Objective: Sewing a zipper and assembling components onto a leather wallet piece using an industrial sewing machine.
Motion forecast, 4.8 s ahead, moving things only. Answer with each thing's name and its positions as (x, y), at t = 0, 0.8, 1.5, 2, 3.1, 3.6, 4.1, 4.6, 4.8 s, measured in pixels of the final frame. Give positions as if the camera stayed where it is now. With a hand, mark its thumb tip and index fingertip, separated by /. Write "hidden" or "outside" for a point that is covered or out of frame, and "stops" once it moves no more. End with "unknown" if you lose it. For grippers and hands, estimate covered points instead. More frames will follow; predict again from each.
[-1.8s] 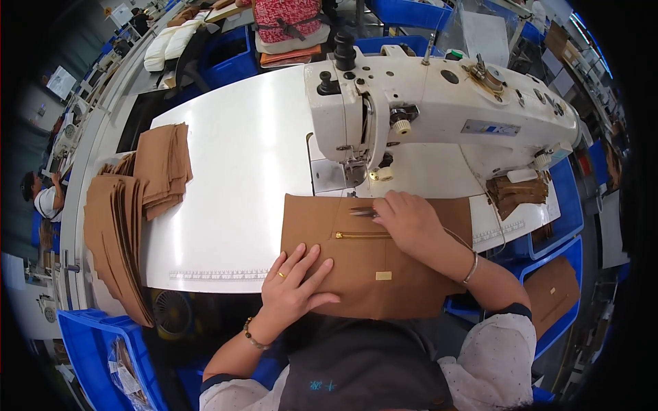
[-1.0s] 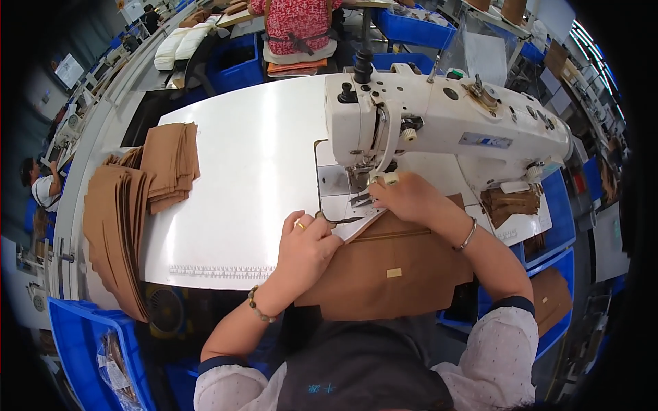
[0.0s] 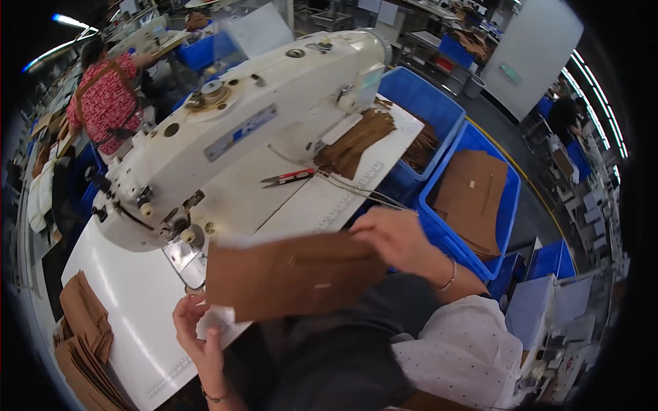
brown panel with sewn gold zipper: (296, 275) (475, 193) (452, 191) stops
small brown rectangular fabric piece: (82, 304) (82, 304) (82, 304) (82, 304) (82, 304) (82, 304) (81, 304) (96, 276) (173, 295)
left hand: (220, 320)/(196, 299) (198, 286)/(181, 266) (181, 266)/(176, 263) (193, 247)/(185, 246) (185, 230)/(180, 228) (145, 240)/(142, 242) (88, 318)/(90, 319) (85, 301)/(88, 291) (158, 314)/(163, 304)
right hand: (365, 237)/(365, 231) (474, 183)/(481, 173) (236, 251)/(228, 251) (228, 263)/(219, 262) (222, 253)/(203, 241) (220, 254)/(207, 254) stops

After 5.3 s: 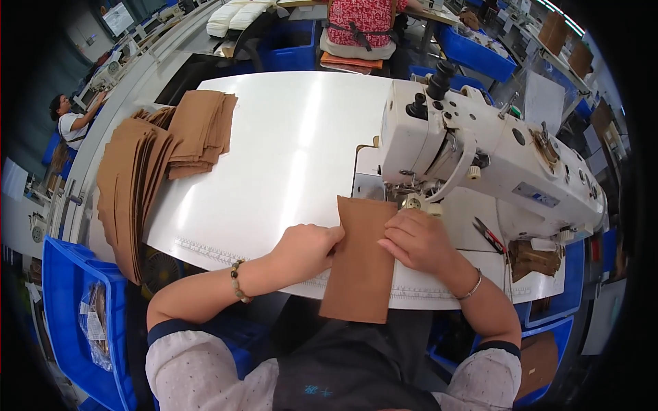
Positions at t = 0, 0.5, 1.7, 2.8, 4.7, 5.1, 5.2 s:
small brown rectangular fabric piece: (361, 259) (385, 265) (386, 264) (396, 258) (393, 252) stops
left hand: (337, 255)/(332, 245) (353, 245)/(355, 234) (363, 240)/(376, 212) (354, 290)/(370, 266) (367, 262)/(378, 211) (370, 263)/(374, 205) (370, 262)/(374, 206)
right hand: (381, 247)/(383, 232) (385, 244)/(386, 221) (398, 230)/(388, 213) (396, 229)/(390, 215) (430, 311)/(432, 299) (546, 270)/(548, 260) (543, 270)/(544, 262)

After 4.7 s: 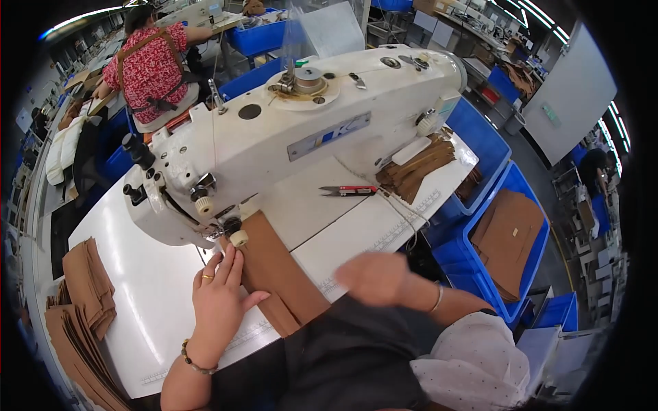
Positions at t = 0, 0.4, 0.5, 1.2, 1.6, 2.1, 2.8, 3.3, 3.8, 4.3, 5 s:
small brown rectangular fabric piece: (278, 272) (276, 270) (277, 271) (282, 274) (290, 277) stops
brown zipper with gold teeth: hidden (439, 145) (438, 146) (367, 251) (265, 288) stops
right hand: (348, 293)/(339, 285) (444, 159)/(438, 150) (442, 161)/(437, 154) (378, 252)/(362, 245) (267, 266)/(250, 263) (276, 275)/(254, 273) (268, 260)/(250, 257) (268, 260)/(252, 258) (274, 278)/(253, 263) (277, 280)/(250, 260) (282, 279)/(255, 257)

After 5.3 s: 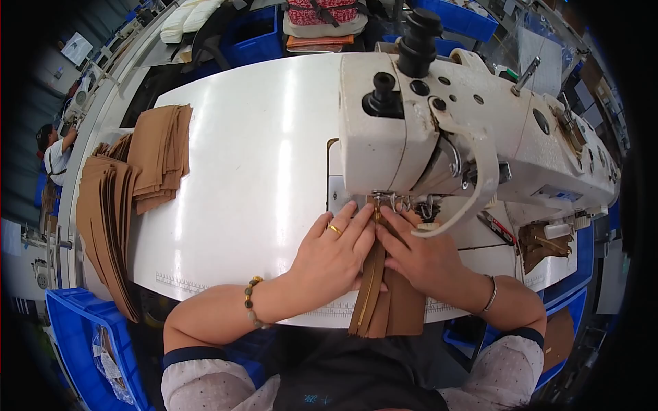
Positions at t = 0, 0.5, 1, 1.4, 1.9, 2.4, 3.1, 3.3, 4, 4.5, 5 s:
small brown rectangular fabric piece: (399, 272) (402, 271) (406, 250) (404, 253) (404, 258) (405, 256) (406, 253) (403, 264) (400, 262) (399, 258) (396, 257)
brown zipper with gold teeth: (371, 268) (373, 264) (377, 260) (375, 256) (372, 257) (380, 259) stops
large brown panel with slot: (95, 227) (95, 227) (95, 227) (95, 227) (95, 227) (95, 227) (95, 227) (95, 227) (95, 227) (93, 226) (103, 252)
left hand: (374, 278)/(370, 222) (376, 270)/(371, 214) (362, 265)/(377, 238) (358, 295)/(374, 267) (361, 283)/(367, 265) (363, 305)/(376, 282) (363, 312)/(377, 289) (365, 315)/(377, 294) (209, 273)/(202, 263) (116, 256)/(110, 251) (129, 260)/(116, 226)
right hand: (388, 265)/(381, 229) (391, 258)/(381, 223) (385, 319)/(387, 293) (376, 326)/(376, 320) (373, 325)/(378, 319) (367, 325)/(369, 318) (381, 329)/(390, 319) (383, 264)/(384, 231) (380, 281)/(378, 219) (379, 280)/(378, 218) (375, 284)/(378, 220)

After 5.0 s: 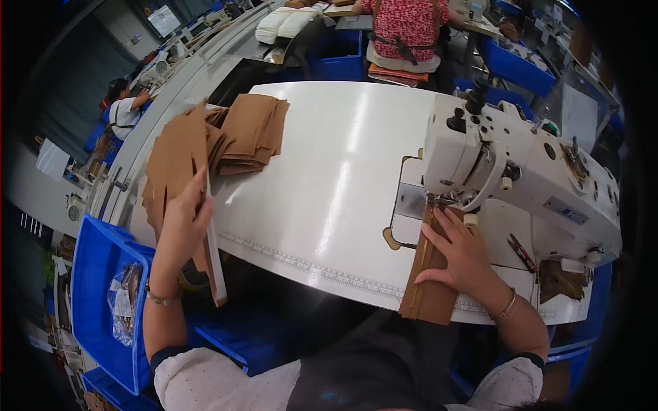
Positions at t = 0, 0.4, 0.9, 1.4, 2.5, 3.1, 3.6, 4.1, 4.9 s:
small brown rectangular fabric piece: (437, 262) (439, 301) (443, 305) (447, 309) hidden hidden hidden hidden hidden
brown zipper with gold teeth: (422, 261) (419, 270) (415, 281) (411, 291) (419, 264) stops
large brown panel with slot: (185, 190) (378, 279) (391, 295) (390, 287) (392, 262) (395, 257) stops
left hand: (207, 205)/(204, 174) (406, 317)/(422, 281) (410, 270)/(423, 231) (408, 247)/(423, 218) (416, 201)/(420, 182) (411, 241)/(422, 216) (409, 240)/(423, 216) stops
right hand: (415, 283)/(429, 228) (420, 273)/(427, 233) (425, 263)/(426, 232) (432, 265)/(428, 236) stops

